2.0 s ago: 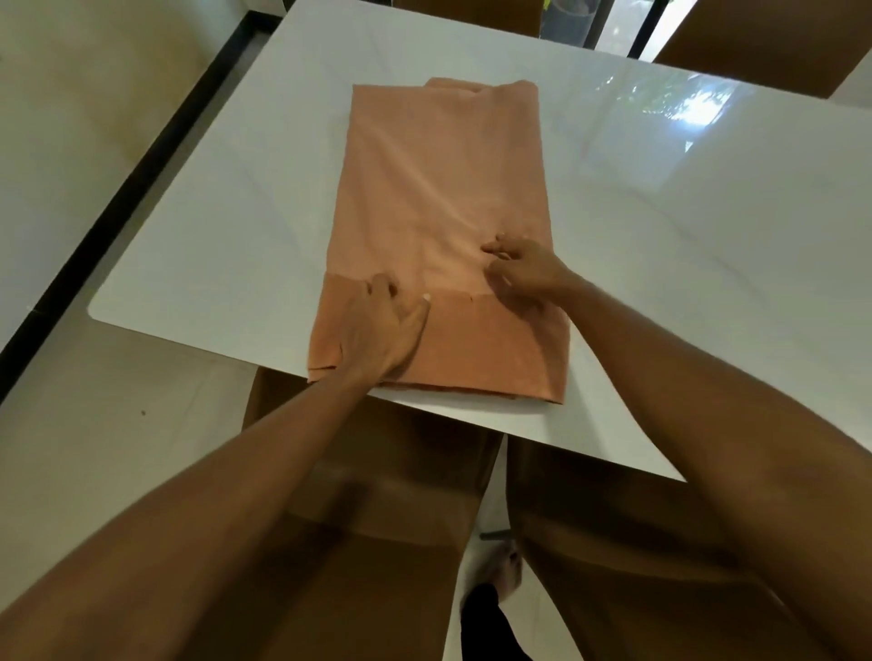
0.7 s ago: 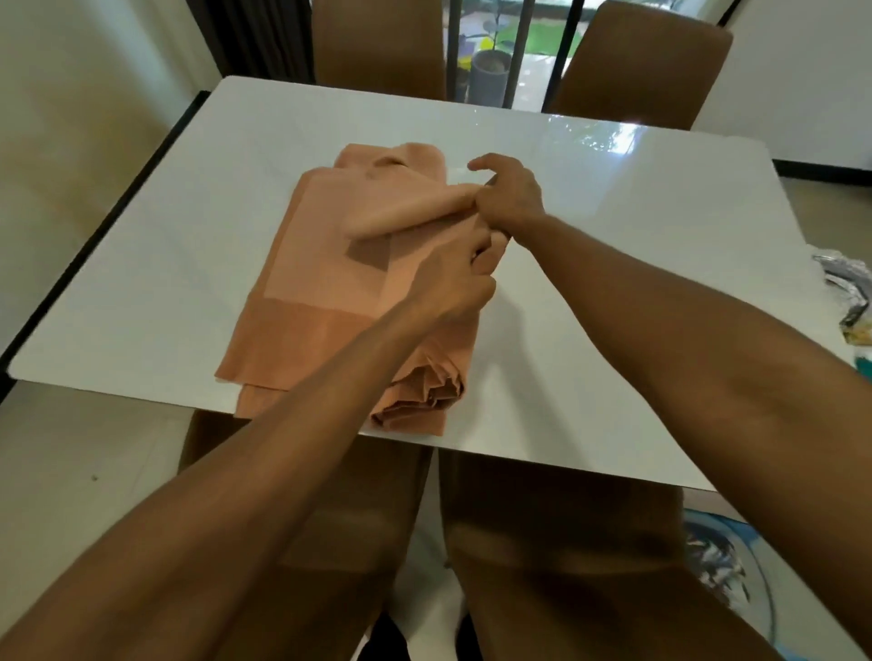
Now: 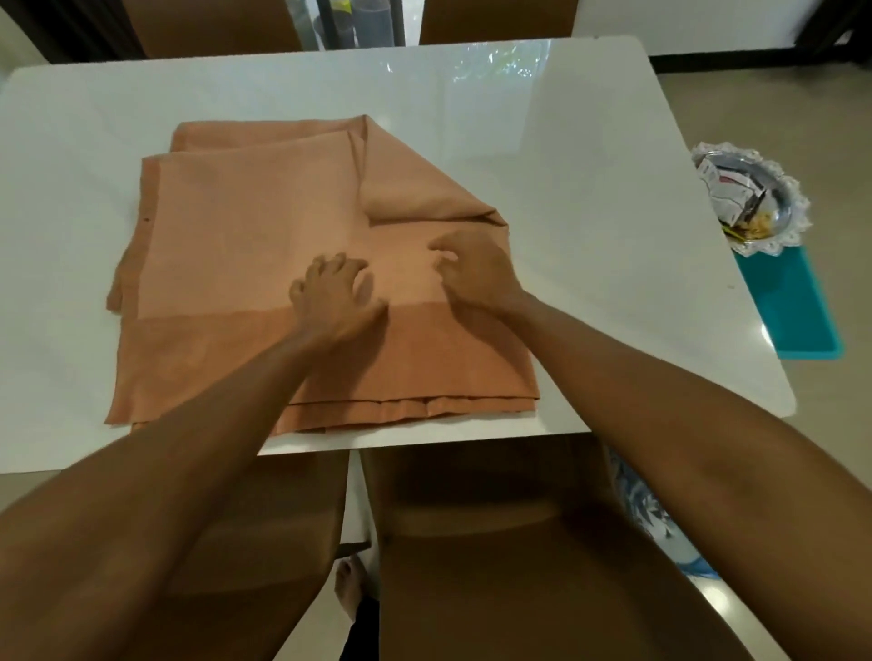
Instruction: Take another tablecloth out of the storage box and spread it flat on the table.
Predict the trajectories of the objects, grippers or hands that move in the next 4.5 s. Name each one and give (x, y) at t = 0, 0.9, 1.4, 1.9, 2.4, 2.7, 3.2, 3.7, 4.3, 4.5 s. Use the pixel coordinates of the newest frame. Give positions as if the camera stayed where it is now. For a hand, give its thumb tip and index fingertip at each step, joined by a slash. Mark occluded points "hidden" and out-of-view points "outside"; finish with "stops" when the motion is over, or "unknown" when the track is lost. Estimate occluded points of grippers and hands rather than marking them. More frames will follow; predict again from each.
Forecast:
peach tablecloth: (324, 273) (343, 276) (332, 276) (298, 289) (271, 283) (246, 295) (284, 288) (301, 276) (263, 269) (259, 268)
left hand: (383, 296)/(363, 260) (401, 306)/(358, 226) (310, 308)/(300, 278) (147, 336)/(117, 348) (132, 347)/(141, 324) (175, 315)/(185, 300) (250, 353)/(279, 325) (112, 306)/(141, 320) (185, 294)/(194, 292) (214, 302)/(222, 298)
right hand: (442, 261)/(432, 253) (415, 188)/(429, 163) (384, 298)/(409, 267) (223, 344)/(259, 306) (216, 345)/(255, 312) (190, 225)/(233, 211) (272, 295)/(285, 245) (194, 265)/(206, 222) (186, 243)/(190, 281) (179, 247)/(196, 278)

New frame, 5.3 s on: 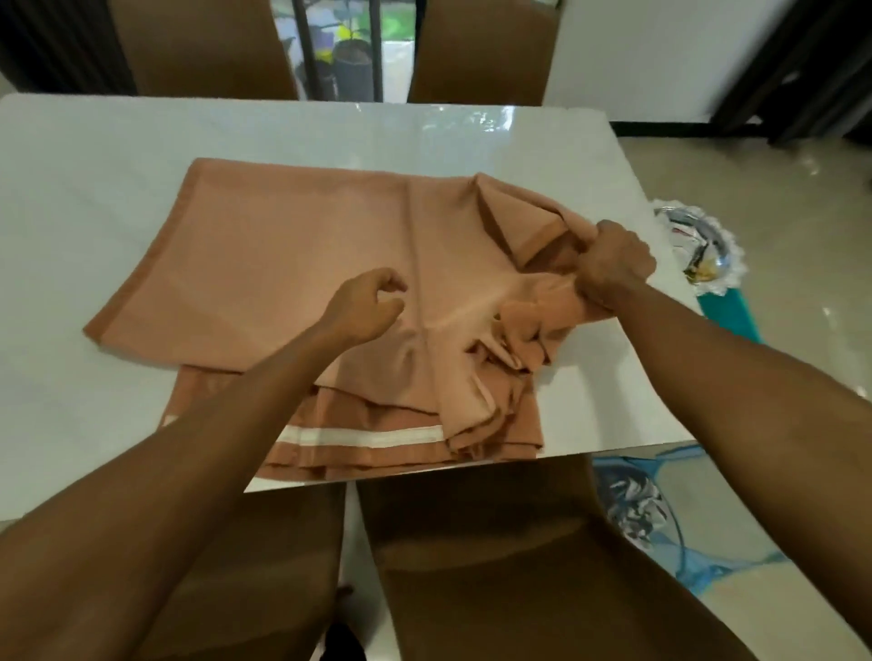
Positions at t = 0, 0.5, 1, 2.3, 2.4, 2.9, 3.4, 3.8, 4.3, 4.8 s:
peach tablecloth: (375, 300) (443, 304) (434, 306) (263, 320) (259, 323) (319, 318) (359, 295) (359, 292) (369, 301) (374, 298)
left hand: (398, 300)/(404, 289) (453, 329)/(438, 290) (445, 326)/(426, 288) (270, 380)/(246, 401) (282, 375)/(260, 386) (389, 358)/(378, 319) (443, 265)/(415, 240) (440, 268)/(417, 244) (452, 324)/(436, 307) (504, 380)/(468, 360)
right hand: (592, 254)/(596, 243) (518, 310)/(529, 294) (575, 289)/(591, 278) (277, 357)/(285, 346) (307, 335)/(311, 324) (389, 299)/(407, 270) (415, 213)/(421, 194) (458, 290)/(465, 265) (463, 277)/(464, 254) (511, 332)/(501, 315)

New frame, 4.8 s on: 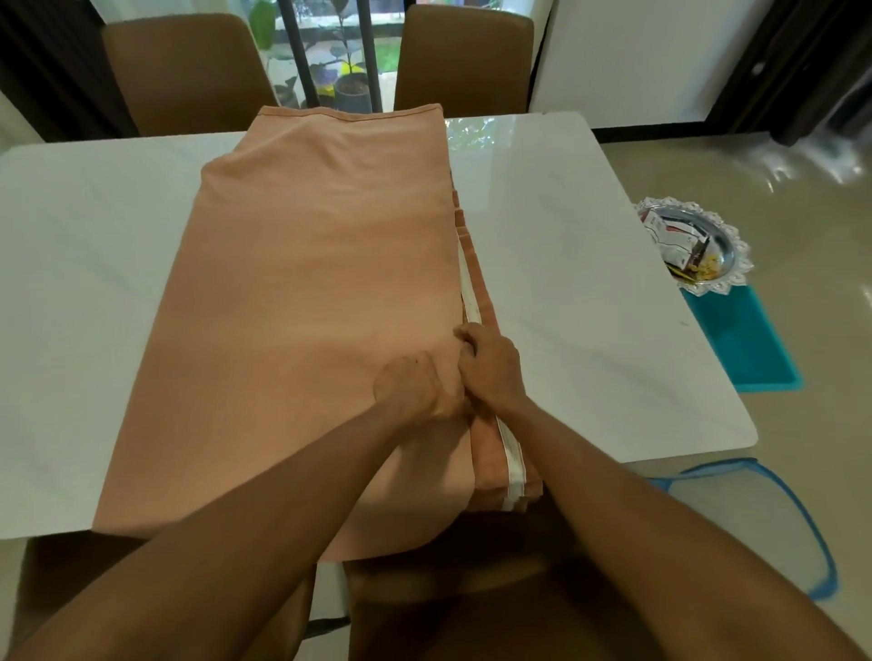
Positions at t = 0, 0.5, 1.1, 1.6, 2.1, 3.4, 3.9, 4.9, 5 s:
peach tablecloth: (320, 313) (317, 320) (303, 322) (310, 330) (292, 335) (203, 355) (202, 350) (303, 310) (300, 306)
left hand: (460, 395)/(425, 374) (355, 390)/(371, 380) (307, 393)/(321, 401) (150, 413)/(159, 414) (96, 453)/(86, 454) outside (48, 465)/(48, 441) (321, 230)/(319, 224) (272, 206)/(275, 204)
right hand: (468, 343)/(459, 326) (419, 383)/(441, 338) (358, 404)/(372, 382) (339, 422)/(366, 377) (247, 459)/(264, 412) (155, 453)/(180, 409) (152, 450)/(175, 412) (351, 268)/(376, 245) (349, 276)/(374, 256)

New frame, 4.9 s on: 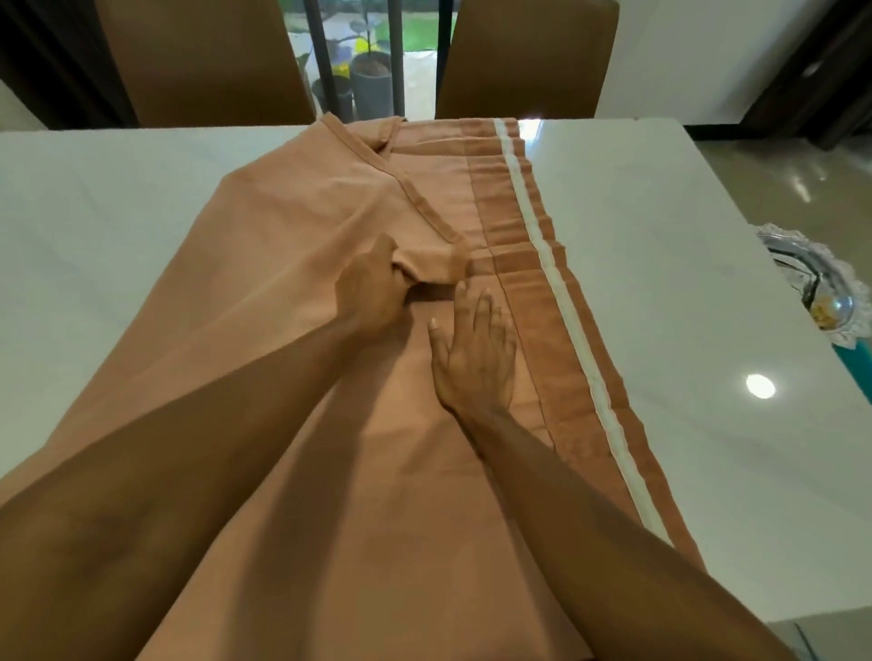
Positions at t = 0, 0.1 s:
left hand: (400, 270)/(395, 261) (338, 239)/(339, 233)

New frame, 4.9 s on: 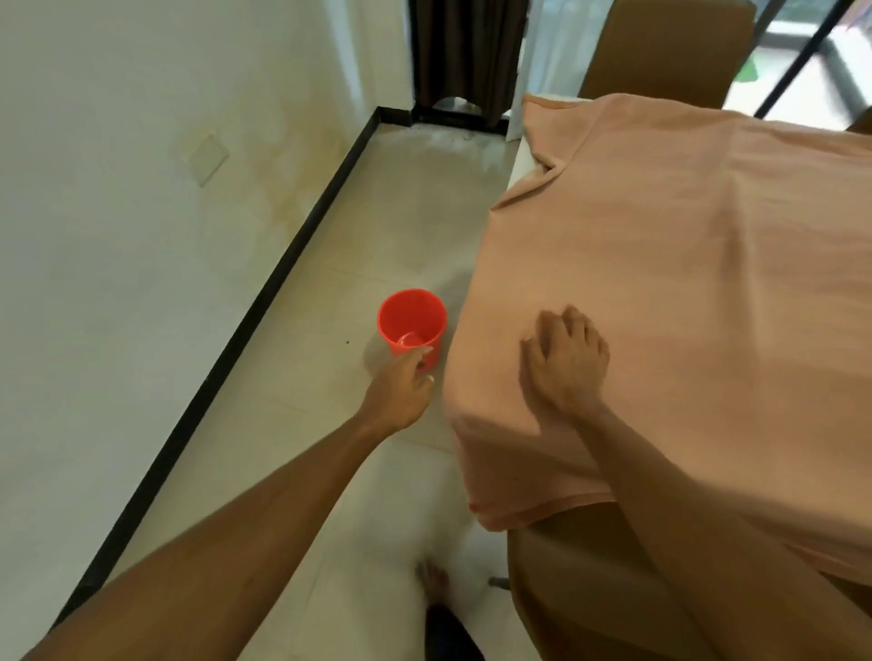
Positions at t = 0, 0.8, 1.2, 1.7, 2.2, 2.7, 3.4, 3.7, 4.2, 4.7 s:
peach tablecloth: (695, 313) (693, 248) (684, 205) (664, 170) (670, 190) (676, 216) (731, 309) (728, 322) (753, 315) outside
left hand: (429, 378)/(431, 348) (579, 218)/(586, 216) (541, 160)/(542, 144) (554, 134)/(560, 115) (537, 122)/(544, 107) (596, 243)/(621, 238) (682, 380)/(696, 351) (689, 380)/(701, 350) (711, 376)/(698, 343) outside
right hand: (533, 340)/(546, 324) (568, 242)/(579, 234) (564, 173)/(581, 170) (552, 150)/(578, 152) (563, 155)/(585, 160) (642, 319)/(675, 331) (707, 439)/(759, 433) (724, 458)/(762, 438) (849, 498)/(851, 480) outside

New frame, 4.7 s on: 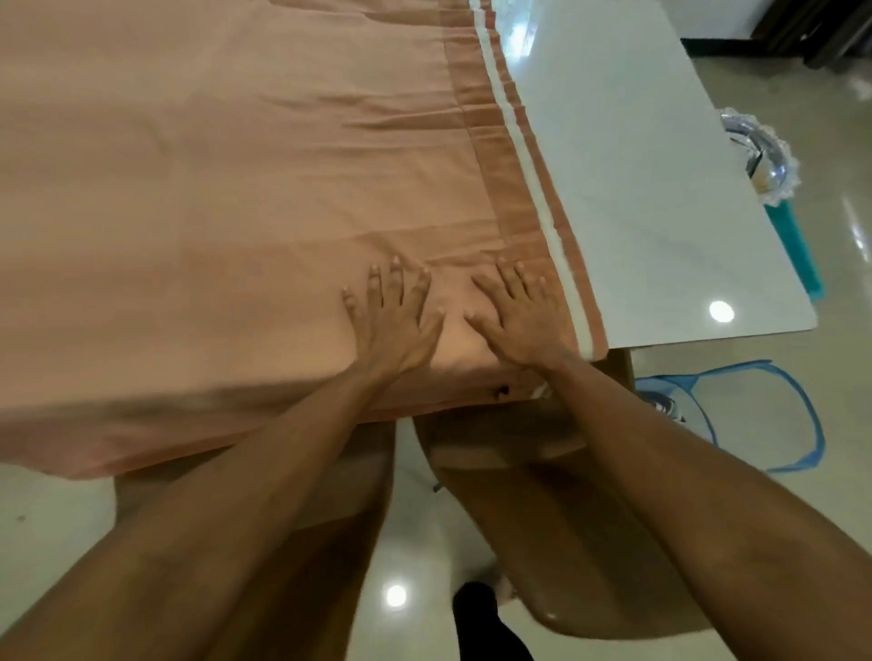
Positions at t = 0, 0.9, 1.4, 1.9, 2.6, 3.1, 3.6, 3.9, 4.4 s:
peach tablecloth: (259, 218) (516, 216) (601, 198) (667, 172) (565, 147) (567, 124) (542, 120) (524, 126) (524, 119)
left hand: (439, 308)/(423, 269) (636, 262)/(605, 234) (748, 281)/(713, 254) (751, 246)/(732, 229) (600, 66)/(569, 53) (626, 35)/(597, 19) (652, 14)/(624, 5) (576, 17)/(552, 2) (551, 3)/outside
right hand: (472, 310)/(481, 275) (655, 276)/(646, 241) (769, 291)/(752, 258) (803, 258)/(785, 247) (625, 73)/(611, 57) (643, 48)/(639, 32) (663, 16)/(659, 26) (613, 33)/(610, 20) (612, 12)/outside

